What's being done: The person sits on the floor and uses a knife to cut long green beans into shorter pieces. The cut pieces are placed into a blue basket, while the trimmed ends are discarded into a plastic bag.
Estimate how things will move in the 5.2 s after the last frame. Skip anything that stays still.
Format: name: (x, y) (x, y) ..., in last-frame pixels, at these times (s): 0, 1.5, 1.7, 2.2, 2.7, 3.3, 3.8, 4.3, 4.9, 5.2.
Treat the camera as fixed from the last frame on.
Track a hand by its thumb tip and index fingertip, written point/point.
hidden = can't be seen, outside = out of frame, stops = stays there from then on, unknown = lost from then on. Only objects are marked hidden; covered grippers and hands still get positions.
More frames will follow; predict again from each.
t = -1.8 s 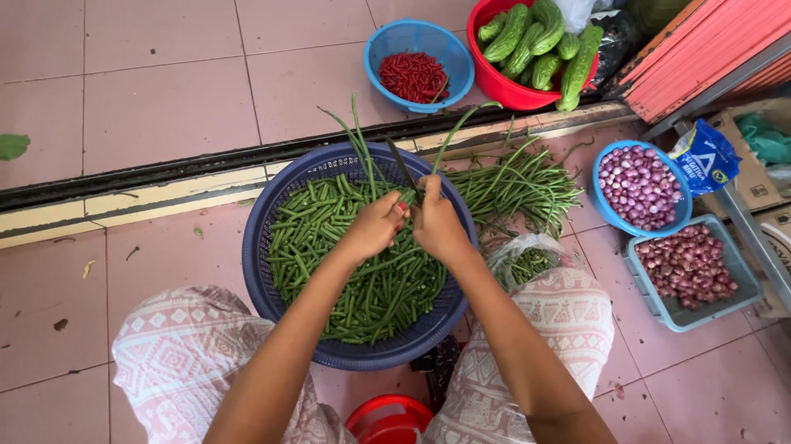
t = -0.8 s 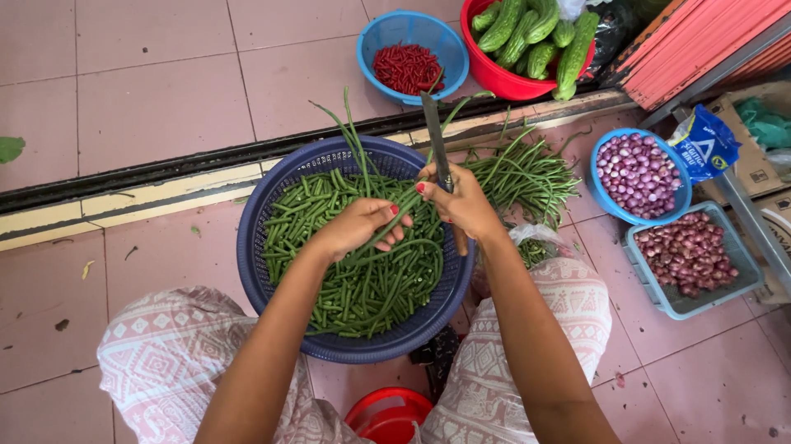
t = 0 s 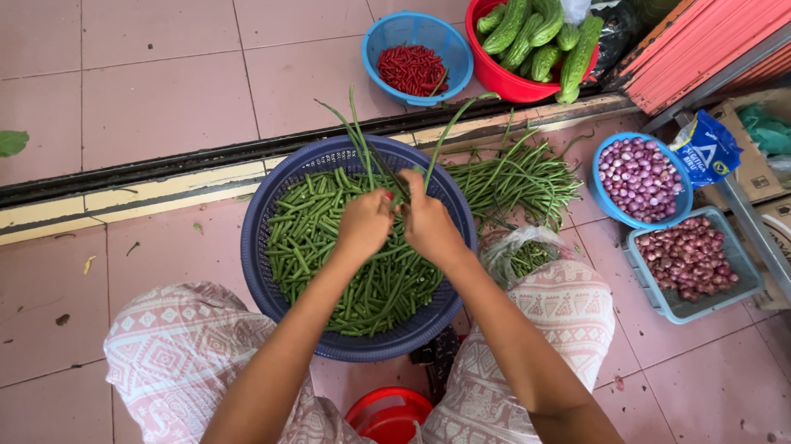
knife with wooden handle: (395, 181) (558, 186) (551, 182) (541, 178) (530, 174) (505, 170) (425, 186) (471, 169) (480, 157) (475, 164)
bunch of long green beans: (377, 222) (409, 167) (418, 160) (366, 144) (231, 156) (359, 201) (367, 208) (386, 220) (426, 244) (419, 237)
left hand: (389, 194)/(394, 210) (430, 141)/(423, 133) (440, 147)/(435, 133) (374, 33)/(378, 42) outside (380, 144)/(360, 147) (351, 127)/(357, 127) (394, 180)/(400, 182) (435, 232)/(434, 229) (415, 178)/(423, 159)
right hand: (407, 209)/(405, 172) (536, 220)/(551, 219) (529, 212)/(551, 206) (523, 202)/(540, 195) (513, 202)/(531, 195) (488, 195)/(497, 186) (400, 204)/(398, 203) (439, 174)/(436, 169) (449, 160)/(449, 158) (441, 173)/(439, 168)

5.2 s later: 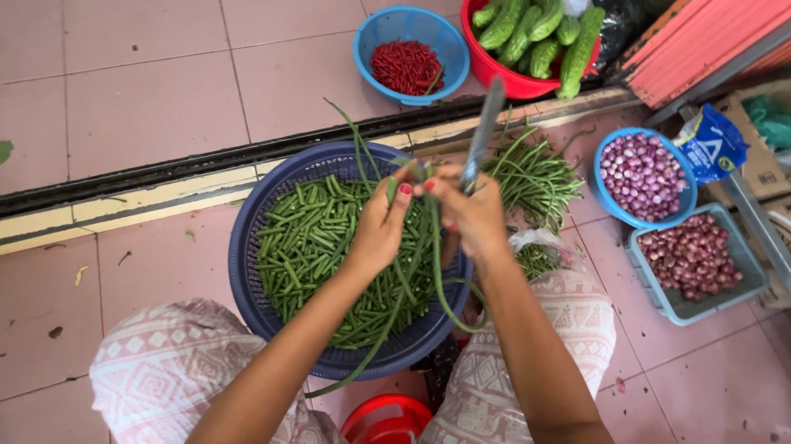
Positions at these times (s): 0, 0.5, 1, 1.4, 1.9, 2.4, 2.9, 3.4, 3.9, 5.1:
knife with wooden handle: (471, 170) (468, 174) (435, 173) (439, 181) (454, 186) (469, 191) (487, 197) (433, 191) (441, 158) (472, 184)
bunch of long green beans: (414, 247) (406, 254) (374, 271) (385, 278) (384, 289) (387, 283) (401, 273) (388, 274) (357, 266) (370, 269)
left hand: (408, 187)/(417, 166) (407, 184)/(425, 176) (407, 203)/(416, 205) (427, 220)/(430, 216) (433, 231)/(437, 241) (436, 231)/(439, 241) (449, 224)/(457, 237) (432, 226)/(434, 233) (377, 203)/(389, 218) (399, 207)/(396, 216)
right hand: (435, 181)/(433, 174) (428, 183)/(430, 177) (442, 199)/(440, 162) (448, 216)/(461, 201) (492, 234)/(498, 206) (462, 221)/(466, 218) (478, 206)/(466, 204) (422, 208)/(425, 202) (425, 177)/(427, 152) (442, 184)/(444, 173)

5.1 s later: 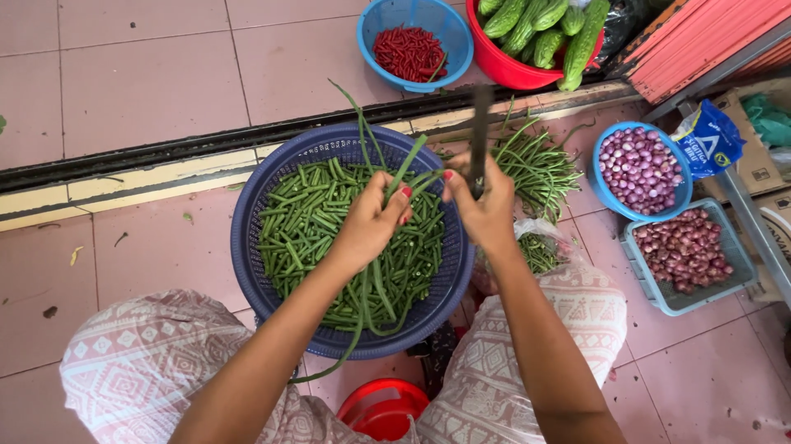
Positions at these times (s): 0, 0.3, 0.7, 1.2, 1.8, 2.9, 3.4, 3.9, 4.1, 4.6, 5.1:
knife with wooden handle: (477, 170) (434, 184) (439, 184) (445, 184) (584, 216) (487, 153) (487, 143) (494, 134) (500, 132) (444, 93) (381, 148)
bunch of long green beans: (373, 253) (371, 252) (387, 255) (400, 261) (392, 260) (408, 253) (404, 248) (402, 252) (408, 239) (365, 199) (339, 224)
left hand: (404, 191)/(401, 201) (406, 194)/(401, 200) (421, 199)/(414, 206) (430, 208)/(430, 217) (427, 210)/(426, 219) (433, 209)/(441, 220) (432, 212)/(442, 219) (428, 198)/(452, 205) (427, 197)/(453, 206) (389, 162)/(392, 177) (362, 183)/(365, 198)
right hand: (447, 170)/(450, 159) (435, 200)/(434, 167) (429, 212)/(440, 183) (445, 214)/(460, 195) (553, 235)/(555, 211) (449, 169)/(453, 169) (451, 156)/(449, 158) (454, 154)/(463, 141) (464, 161)/(473, 149) (435, 128)/(472, 70) (389, 193)/(380, 134)

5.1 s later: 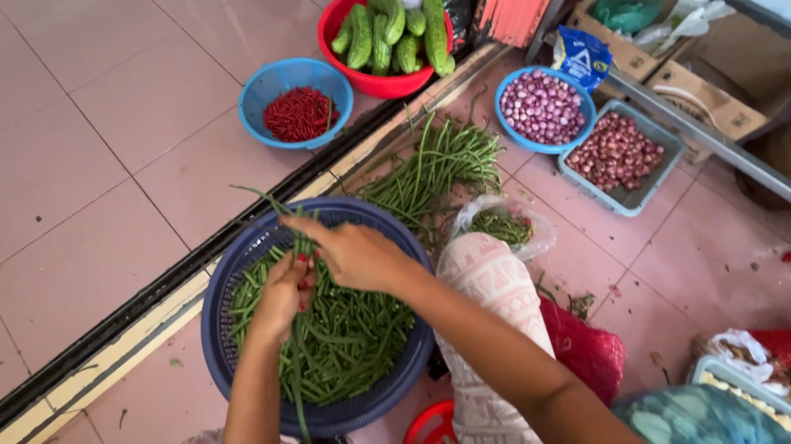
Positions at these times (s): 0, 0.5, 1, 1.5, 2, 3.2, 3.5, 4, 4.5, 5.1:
knife with wooden handle: (297, 224) (305, 228) (321, 233) (341, 224) (368, 193) (317, 232) (351, 228) (380, 192) (327, 219) (323, 225)
bunch of long green beans: (300, 302) (307, 300) (313, 300) (312, 308) (326, 294) (318, 301) (311, 303) (324, 283) (318, 270) (320, 284)
left hand: (302, 256)/(311, 267) (309, 249)/(318, 260) (323, 253)/(331, 270) (322, 255)/(332, 270) (329, 261)/(346, 269) (328, 268)/(331, 273) (318, 261)/(330, 271) (332, 255)/(351, 263) (319, 252)/(325, 258) (326, 260)/(330, 264)
right hand: (325, 256)/(289, 214) (330, 253)/(311, 215) (337, 263)/(340, 233) (335, 248)/(330, 232) (341, 208)/(347, 211) (335, 266)/(343, 235) (338, 250)/(338, 240) (354, 205)/(359, 208) (346, 230)/(324, 200) (340, 251)/(337, 225)

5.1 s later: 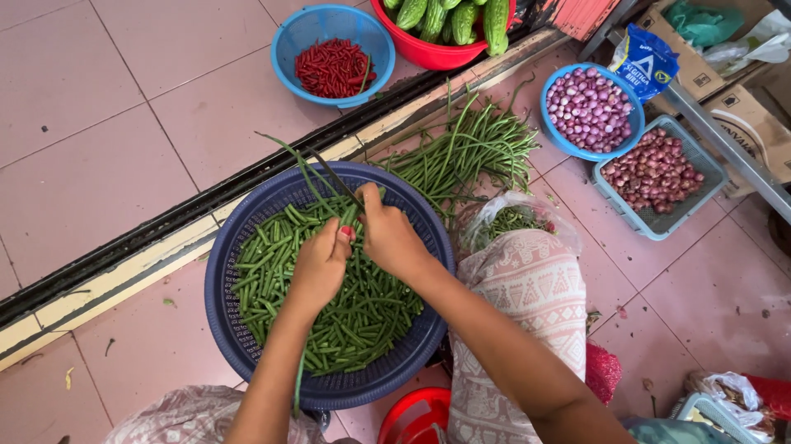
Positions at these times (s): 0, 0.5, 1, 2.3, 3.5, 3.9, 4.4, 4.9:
knife with wooden handle: (347, 191) (359, 212) (401, 175) (348, 203) (378, 202) (400, 178) (345, 198) (345, 210)
bunch of long green beans: (334, 253) (323, 258) (338, 245) (339, 246) (342, 253) (348, 232) (335, 226) (340, 233)
left hand: (345, 229)/(347, 234) (332, 229)/(337, 239) (343, 230)/(357, 240) (346, 236)/(349, 239) (358, 240)/(369, 247) (351, 236)/(365, 241) (338, 227)/(350, 236) (345, 231)/(355, 242)
right hand: (360, 222)/(362, 195) (352, 234)/(345, 212) (376, 180)/(374, 181) (357, 228)/(362, 201) (355, 217)/(357, 219) (373, 191)/(371, 191) (367, 233)/(342, 181) (368, 234)/(350, 199)

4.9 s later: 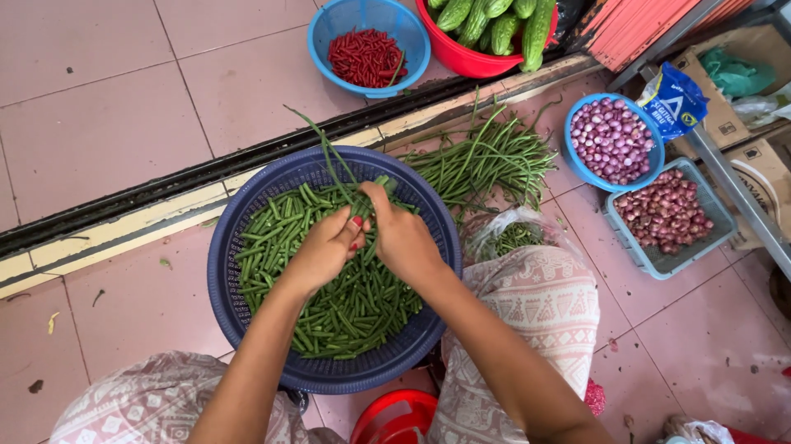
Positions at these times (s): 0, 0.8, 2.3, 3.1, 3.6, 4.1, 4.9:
knife with wooden handle: (361, 197) (386, 190) (360, 191) (363, 196) (389, 200) (424, 181) (364, 195)
bunch of long green beans: (352, 220) (356, 229) (346, 206) (363, 226) (360, 227) (372, 218) (357, 211)
left hand: (357, 219)/(366, 231) (366, 223)/(371, 242) (345, 216)/(352, 227) (364, 235)/(368, 244) (362, 232)/(365, 245) (361, 230)/(368, 245) (351, 217)/(358, 233)
right hand: (380, 226)/(368, 187) (367, 207)/(367, 203) (374, 225)/(357, 169) (367, 234)/(385, 206) (367, 219)/(364, 211) (402, 188)/(400, 187) (372, 217)/(365, 182)

